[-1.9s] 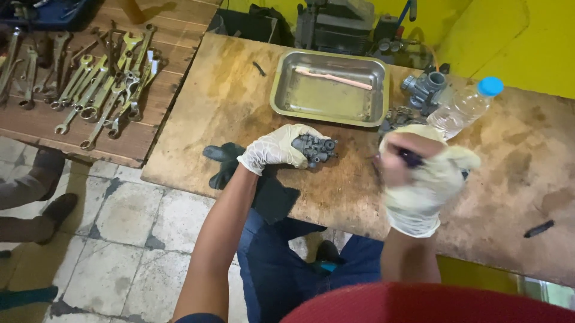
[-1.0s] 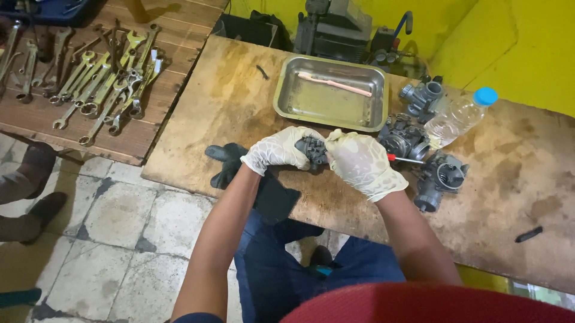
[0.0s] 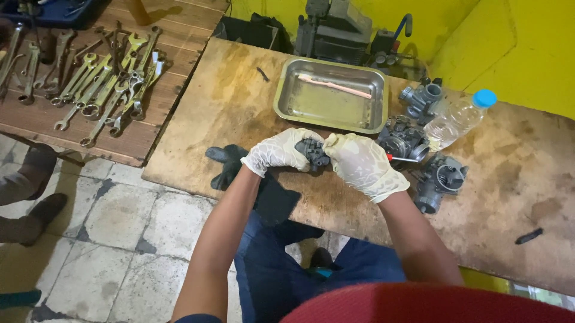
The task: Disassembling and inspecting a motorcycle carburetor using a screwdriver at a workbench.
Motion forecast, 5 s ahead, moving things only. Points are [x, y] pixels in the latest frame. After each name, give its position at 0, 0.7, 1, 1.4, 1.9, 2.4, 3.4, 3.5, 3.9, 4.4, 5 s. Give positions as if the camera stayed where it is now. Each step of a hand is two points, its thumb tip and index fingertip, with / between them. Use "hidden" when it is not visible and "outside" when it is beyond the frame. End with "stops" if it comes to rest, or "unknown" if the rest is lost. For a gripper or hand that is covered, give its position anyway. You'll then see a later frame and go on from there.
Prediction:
purple and red handled screwdriver: [389, 157] [388, 156] [390, 156] [389, 156] [390, 155] [390, 153] [377, 147] [371, 144] [365, 142] [365, 142] [376, 139]
right hand: [329, 158]/[331, 153] [328, 155]/[332, 154] [328, 156]/[335, 150] [325, 159]/[331, 155] [329, 158]/[338, 152] [329, 158]/[338, 153] [437, 133]/[413, 137] [428, 131]/[406, 137] [410, 129]/[390, 135] [403, 120]/[384, 121] [384, 117]/[369, 129]

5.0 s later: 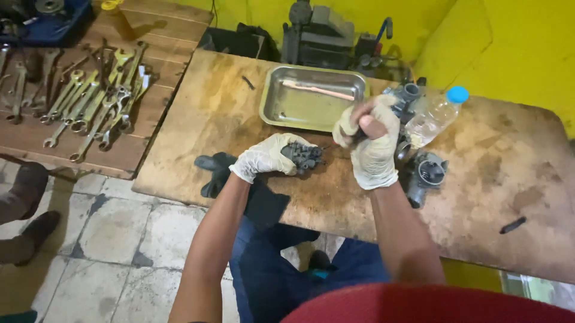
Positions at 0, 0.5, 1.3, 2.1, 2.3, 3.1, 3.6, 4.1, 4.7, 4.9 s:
purple and red handled screwdriver: [356, 137] [346, 137] [344, 140] [344, 152] [340, 151] hidden hidden hidden hidden hidden
right hand: [361, 116]/[350, 129] [348, 123]/[351, 110] [340, 134]/[351, 121] [327, 149]/[335, 148] [326, 152]/[328, 148] [324, 152]/[324, 148] [326, 152]/[331, 148] stops

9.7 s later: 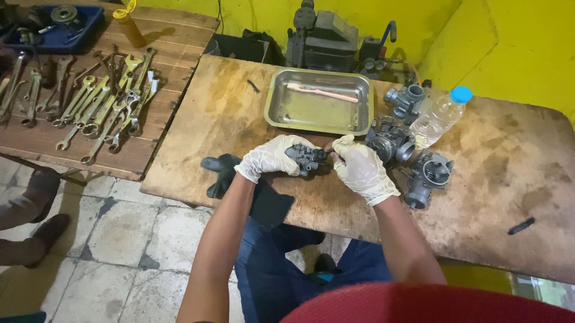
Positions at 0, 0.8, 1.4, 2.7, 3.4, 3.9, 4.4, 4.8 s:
small black carburetor cap: hidden hidden hidden [330, 127] [286, 106] stops
right hand: [328, 153]/[332, 152] [324, 143]/[328, 140] [315, 157]/[322, 149] [323, 136]/[328, 120] [324, 153]/[328, 148] [321, 153]/[324, 151] [323, 98]/[326, 95] [339, 124]/[338, 121]

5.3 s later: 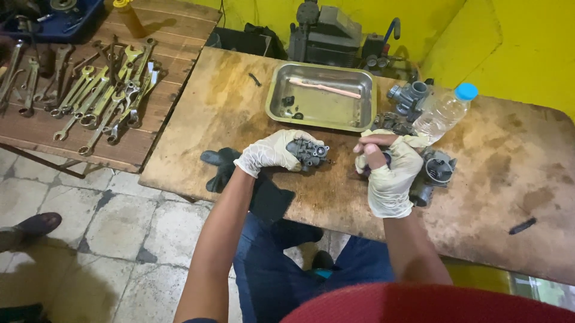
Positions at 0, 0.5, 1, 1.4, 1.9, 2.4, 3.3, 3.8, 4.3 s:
small grey carburetor: [307, 153] [305, 151] [305, 153] [305, 151] [295, 149] [293, 144] [305, 136] [287, 167] [295, 168]
purple and red handled screwdriver: [370, 167] [360, 165] [362, 166] [324, 153] [305, 152] [307, 151] [327, 146] [352, 162] [324, 166]
left hand: [303, 170]/[320, 141] [298, 125]/[320, 133] [271, 114]/[312, 121] [280, 116]/[316, 121] [262, 112]/[303, 108] [290, 138]/[308, 116] [300, 148]/[314, 118] [300, 141]/[318, 133] [296, 132]/[314, 133]
right hand: [367, 139]/[364, 137] [362, 139]/[358, 136] [359, 144]/[354, 136] [301, 164]/[317, 137] [292, 162]/[308, 139] [287, 158]/[302, 134] [305, 145]/[320, 130] [292, 180]/[297, 162] [325, 174]/[328, 167]

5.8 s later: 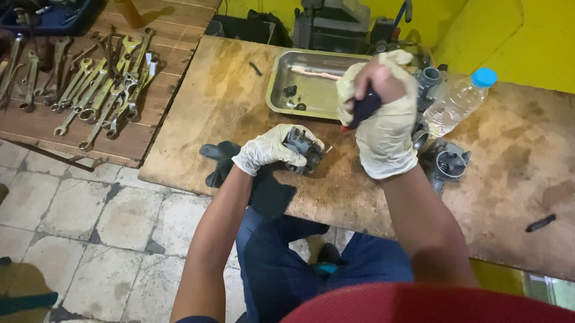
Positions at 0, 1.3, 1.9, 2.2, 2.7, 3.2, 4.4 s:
purple and red handled screwdriver: [358, 115] [311, 110] [310, 109] [309, 109] stops
left hand: [307, 165]/[320, 146] [312, 165]/[322, 152] [315, 164]/[314, 151] [314, 168]/[315, 160] [314, 167]/[325, 151] stops
right hand: [377, 67]/[363, 90] [321, 58]/[313, 62] [317, 60]/[303, 87] [328, 56]/[313, 63] [314, 79]/[305, 69] [297, 87]/[310, 60] [317, 77]/[302, 58]

